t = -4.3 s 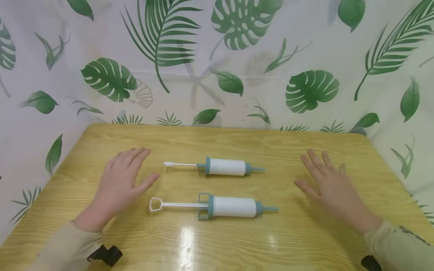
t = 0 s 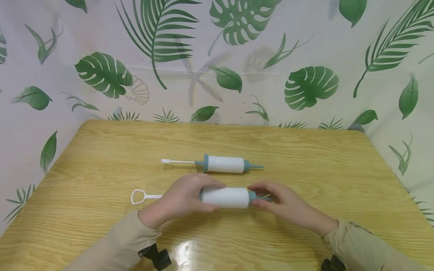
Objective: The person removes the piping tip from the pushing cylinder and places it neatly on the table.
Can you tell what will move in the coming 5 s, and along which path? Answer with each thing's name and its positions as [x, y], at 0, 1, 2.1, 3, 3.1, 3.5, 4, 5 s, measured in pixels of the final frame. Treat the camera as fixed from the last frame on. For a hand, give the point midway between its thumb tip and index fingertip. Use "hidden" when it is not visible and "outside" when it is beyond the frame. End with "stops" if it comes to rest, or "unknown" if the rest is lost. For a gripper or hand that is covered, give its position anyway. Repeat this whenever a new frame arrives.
left hand: [228, 192] [228, 194] [228, 194] [229, 195] [229, 195] [229, 195] [228, 196] [226, 200]
right hand: [254, 189] [254, 195] [255, 193] [258, 198] [259, 198] [256, 197] [257, 197] [260, 195]

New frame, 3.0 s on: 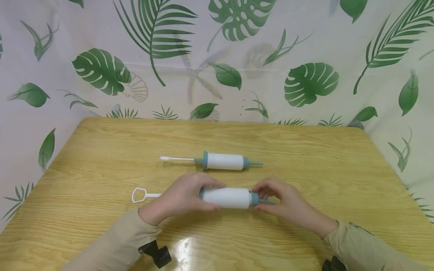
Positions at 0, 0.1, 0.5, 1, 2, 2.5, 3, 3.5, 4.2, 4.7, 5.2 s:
white piping cylinder with teal finger loops: [217, 196] [217, 197] [217, 198] [215, 198] [214, 202] [215, 204] [219, 207] stops
long teal piping tip: [266, 202] [266, 202] [265, 201] [265, 202] [264, 200] [264, 200] [262, 199] [257, 198] [254, 197] [257, 197] [249, 196]
left hand: [228, 192] [229, 192] [229, 192] [228, 193] [226, 197] [226, 197] [236, 193] [246, 192] [248, 195] [252, 195] [250, 192]

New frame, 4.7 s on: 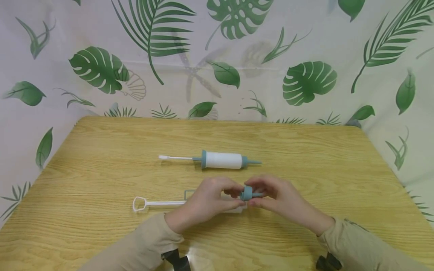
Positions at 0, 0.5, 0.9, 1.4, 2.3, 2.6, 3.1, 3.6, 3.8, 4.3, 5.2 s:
teal screw collar: [248, 193] [256, 194] [268, 194] [291, 196] [299, 202] stops
long teal piping tip: [254, 195] [247, 194] [250, 194] [262, 199] [274, 208] stops
left hand: [250, 193] [248, 190] [249, 190] [261, 195] [269, 202] [267, 204] [268, 204] [267, 195] [260, 181] [236, 153] [227, 160]
right hand: [252, 188] [259, 190] [269, 189] [286, 191] [295, 198] [295, 199] [296, 200] [291, 192] [283, 183] [257, 160] [247, 159]

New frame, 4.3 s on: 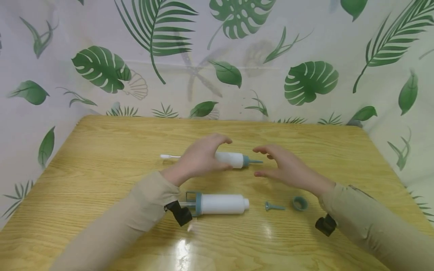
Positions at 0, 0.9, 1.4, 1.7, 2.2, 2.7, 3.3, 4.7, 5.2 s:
left hand: [237, 153] [228, 160] [229, 156] [228, 156] stops
right hand: [258, 160] [248, 159] [249, 158] [250, 158] [249, 157] [249, 161] [249, 161] [249, 157] [251, 162]

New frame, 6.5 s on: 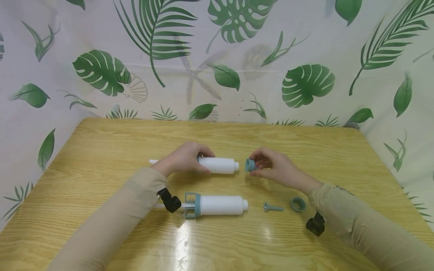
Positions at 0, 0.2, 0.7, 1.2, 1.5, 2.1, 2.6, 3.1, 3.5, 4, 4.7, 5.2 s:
teal screw collar: [250, 165] [250, 165] [250, 164] [247, 164] [244, 164] [242, 163] [242, 161] [245, 162] [244, 161] [245, 160] [263, 160] [285, 165]
long teal piping tip: [258, 167] [258, 167] [257, 167] hidden hidden hidden [249, 164] [240, 161] [240, 160] [247, 161] [249, 161] [257, 165]
left hand: [219, 163] [220, 164] [220, 162] [235, 161] [243, 162] [245, 162] [245, 160] [247, 159] [246, 159] [246, 161] [247, 160] [256, 163]
right hand: [255, 164] [255, 165] [255, 164] [252, 164] [249, 164] [249, 162] [251, 163] [250, 159] [250, 160] [251, 160] [266, 160] [283, 164]

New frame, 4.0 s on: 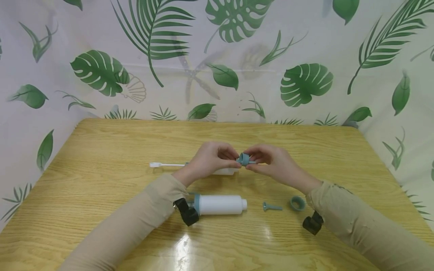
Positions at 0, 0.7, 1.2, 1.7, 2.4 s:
teal screw collar: [244, 160] [262, 159] [284, 164] [288, 170] [289, 175]
long teal piping tip: [245, 160] [248, 161] [256, 164] [266, 170] [268, 177]
left hand: [245, 160] [246, 159] [254, 162] [263, 167] [264, 172]
right hand: [250, 159] [265, 159] [282, 163] [288, 169] [288, 174]

